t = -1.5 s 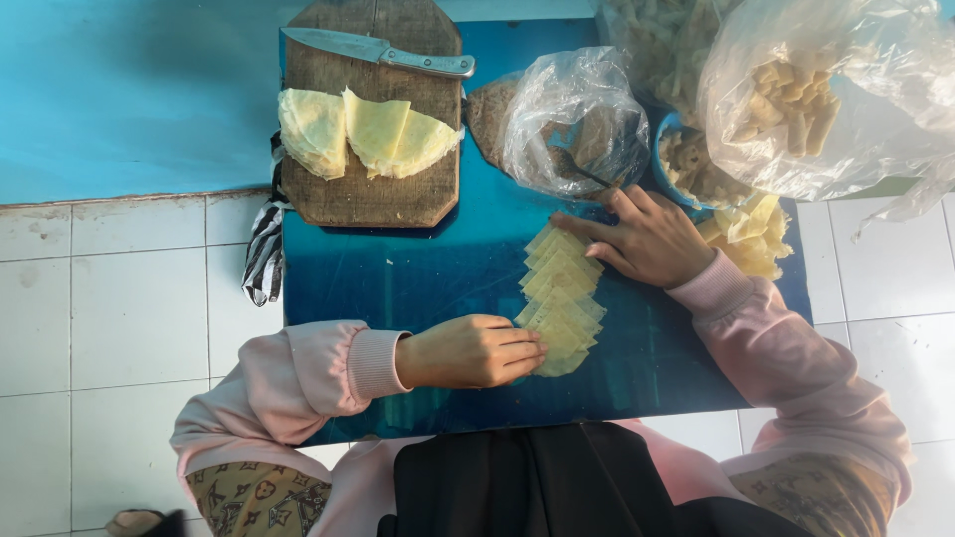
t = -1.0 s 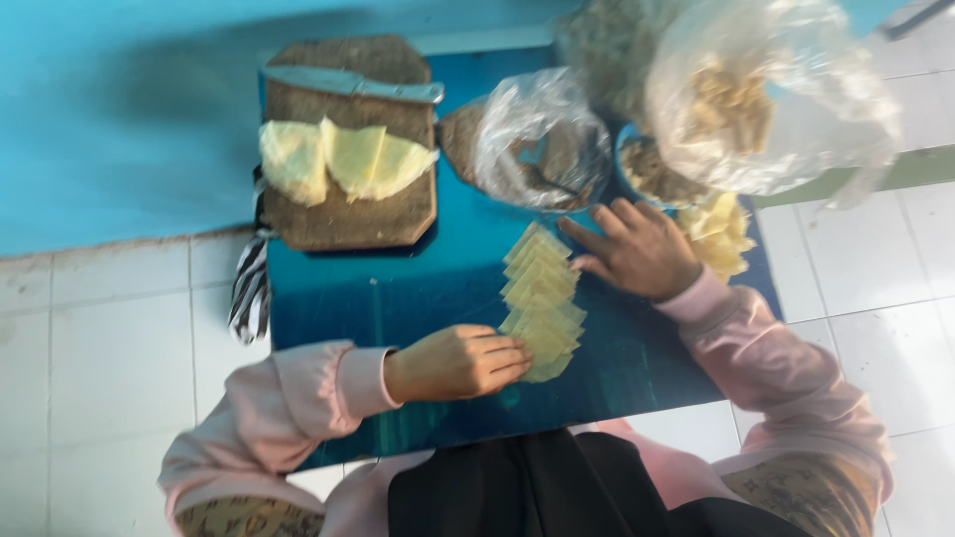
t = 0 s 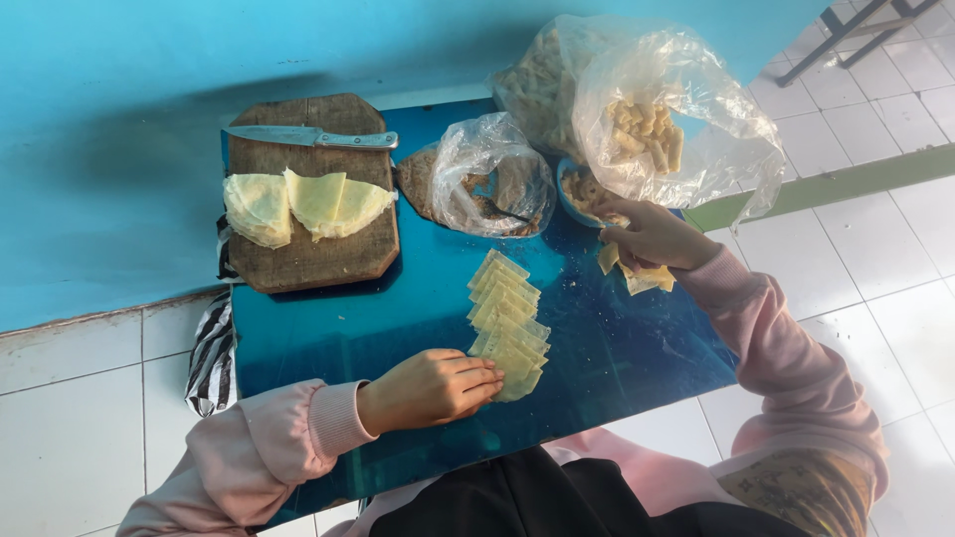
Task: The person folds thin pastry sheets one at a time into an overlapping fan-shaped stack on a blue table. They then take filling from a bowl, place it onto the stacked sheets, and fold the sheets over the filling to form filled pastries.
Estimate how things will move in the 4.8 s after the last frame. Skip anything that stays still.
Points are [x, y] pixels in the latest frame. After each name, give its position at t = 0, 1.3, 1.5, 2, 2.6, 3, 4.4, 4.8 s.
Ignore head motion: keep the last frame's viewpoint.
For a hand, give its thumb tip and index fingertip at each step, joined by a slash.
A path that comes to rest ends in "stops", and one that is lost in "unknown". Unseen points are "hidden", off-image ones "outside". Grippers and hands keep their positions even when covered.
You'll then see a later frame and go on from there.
left hand: [483, 403]/[497, 386] [475, 398]/[475, 375] [472, 399]/[473, 373] [466, 405]/[468, 379] [465, 422]/[467, 395] [464, 424]/[467, 399] [462, 434]/[467, 407] [461, 434]/[466, 409]
right hand: [605, 233]/[592, 220] [520, 387]/[483, 349] [517, 372]/[482, 332] [504, 315]/[471, 288] [496, 292]/[466, 262] [514, 253]/[476, 269] [562, 290]/[572, 234] [609, 274]/[590, 236]

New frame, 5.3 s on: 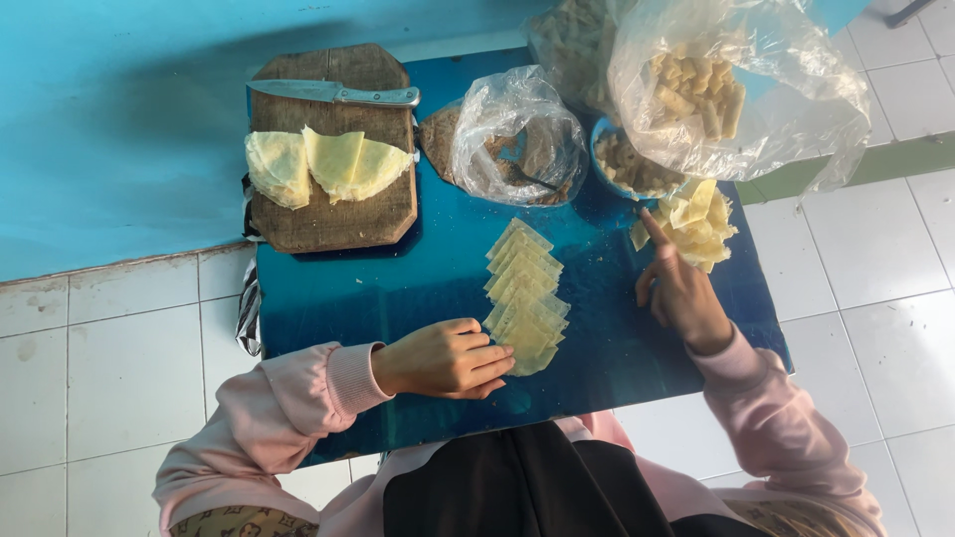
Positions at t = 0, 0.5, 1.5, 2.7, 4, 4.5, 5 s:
small metal spoon: [527, 178] [527, 178] [523, 183] [521, 179] [535, 341] stops
left hand: [500, 383]/[506, 360] [500, 382]/[506, 358] [501, 365]/[515, 362] [506, 372]/[520, 368] [504, 343]/[502, 334] [496, 337]/[503, 328] [498, 340]/[497, 328]
right hand: [670, 244]/[650, 214] [590, 267]/[647, 206] [548, 199]/[561, 191] [533, 182]/[524, 173] [590, 353]/[568, 330] [584, 359]/[561, 321] [586, 348]/[552, 326]

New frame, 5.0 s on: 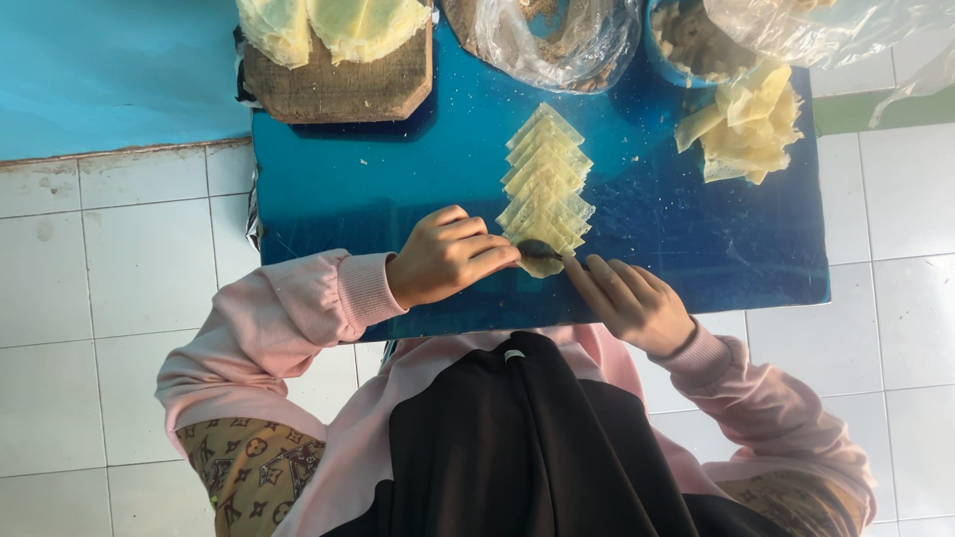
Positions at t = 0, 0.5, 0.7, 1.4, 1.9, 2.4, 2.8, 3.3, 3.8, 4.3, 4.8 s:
small metal spoon: [554, 254] [566, 254] [580, 221] [577, 39] [581, 53] [583, 230] [573, 250] [595, 161] [567, 56] [574, 62] [574, 62]
left hand: [512, 264]/[512, 251] [505, 256]/[520, 250] [504, 259]/[520, 254] [513, 279]/[528, 275] [514, 282]/[523, 274] [511, 270]/[519, 264] [517, 262]/[517, 253] [520, 260]/[524, 250] [524, 263]/[528, 256] [533, 260]/[539, 240] [529, 278]/[531, 266]
right hand: [604, 281]/[571, 254] [616, 288]/[591, 255] [633, 252]/[609, 226] [595, 56]/[595, 39] [599, 67]/[595, 51] [620, 237]/[606, 223] [609, 269]/[595, 248] [635, 198]/[628, 171] [602, 104]/[595, 68] [573, 266]/[582, 245] [568, 266]/[580, 251]

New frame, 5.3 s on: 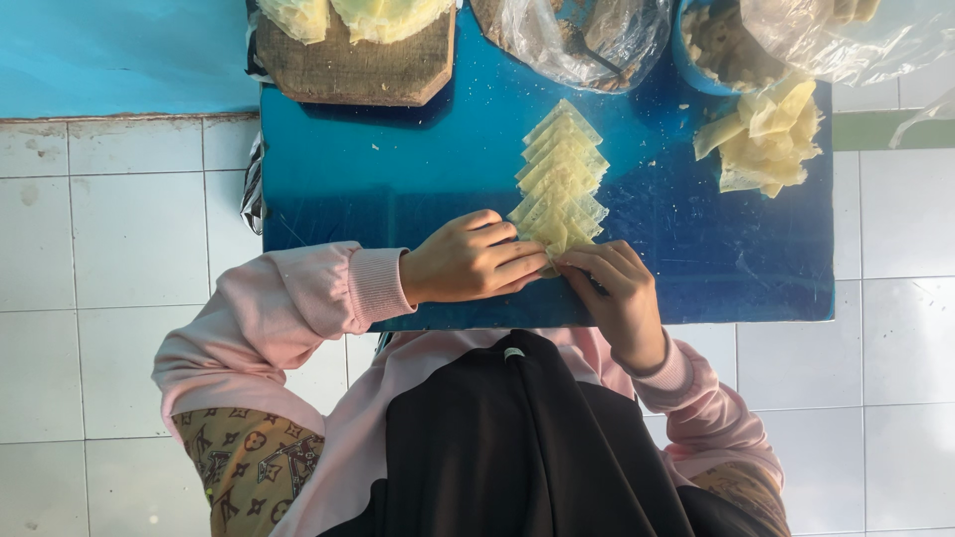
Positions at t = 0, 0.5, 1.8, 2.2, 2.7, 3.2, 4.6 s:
right hand: [564, 270]/[565, 255] [561, 268]/[562, 252] [578, 287]/[565, 261] [571, 267]/[571, 253] [568, 266]/[569, 254] [567, 278]/[558, 256] [564, 273]/[562, 255]

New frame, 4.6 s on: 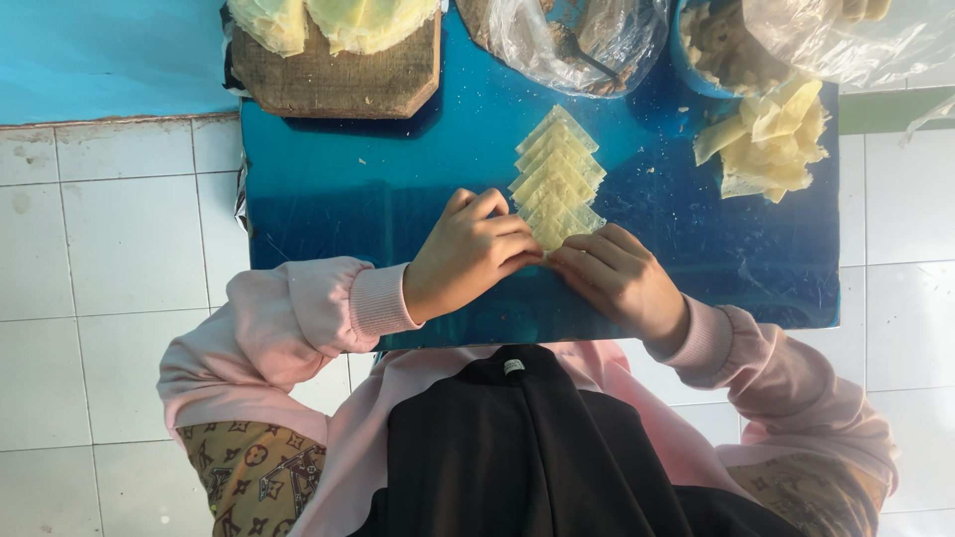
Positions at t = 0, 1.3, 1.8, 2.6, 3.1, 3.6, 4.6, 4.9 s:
thin yellow pastry sheet: [548, 252] [552, 232] [557, 219] [549, 208] [551, 207] [548, 201] [552, 195] [573, 187]
left hand: [538, 264]/[532, 252] [543, 245]/[534, 226] [547, 224]/[536, 211] [547, 224]/[538, 207] [542, 224]/[539, 205] [543, 215]/[540, 194] [510, 248]/[507, 225] [512, 240]/[513, 225]
right hand: [559, 270]/[557, 253] [564, 237]/[564, 223] [563, 225]/[569, 215] [568, 223]/[555, 205] [560, 219]/[559, 205] [564, 214]/[556, 200] [560, 211]/[557, 185] [568, 195]/[571, 173]

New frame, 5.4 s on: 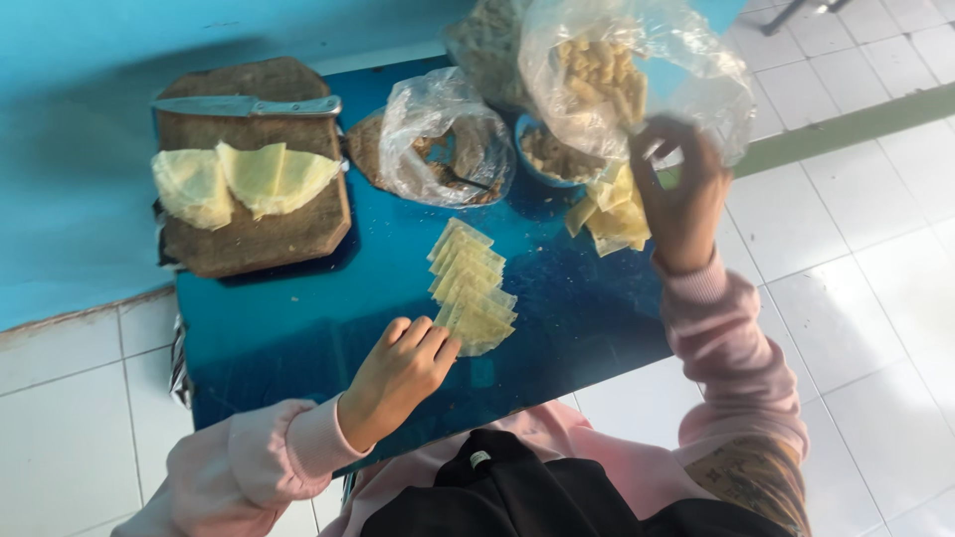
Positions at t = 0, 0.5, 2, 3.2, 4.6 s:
small metal spoon: [461, 180] [461, 180] [466, 155] [466, 147] [511, 299]
thin yellow pastry sheet: [639, 131] [626, 94] hidden hidden hidden
left hand: [435, 354]/[439, 349] [435, 341]/[445, 334] [456, 334]/[464, 325] [464, 330]/[464, 325] [453, 332]/[448, 331]
right hand: [635, 145]/[648, 129] [620, 97]/[629, 100] [492, 172]/[494, 168] [495, 165]/[491, 156] [541, 305]/[533, 292]

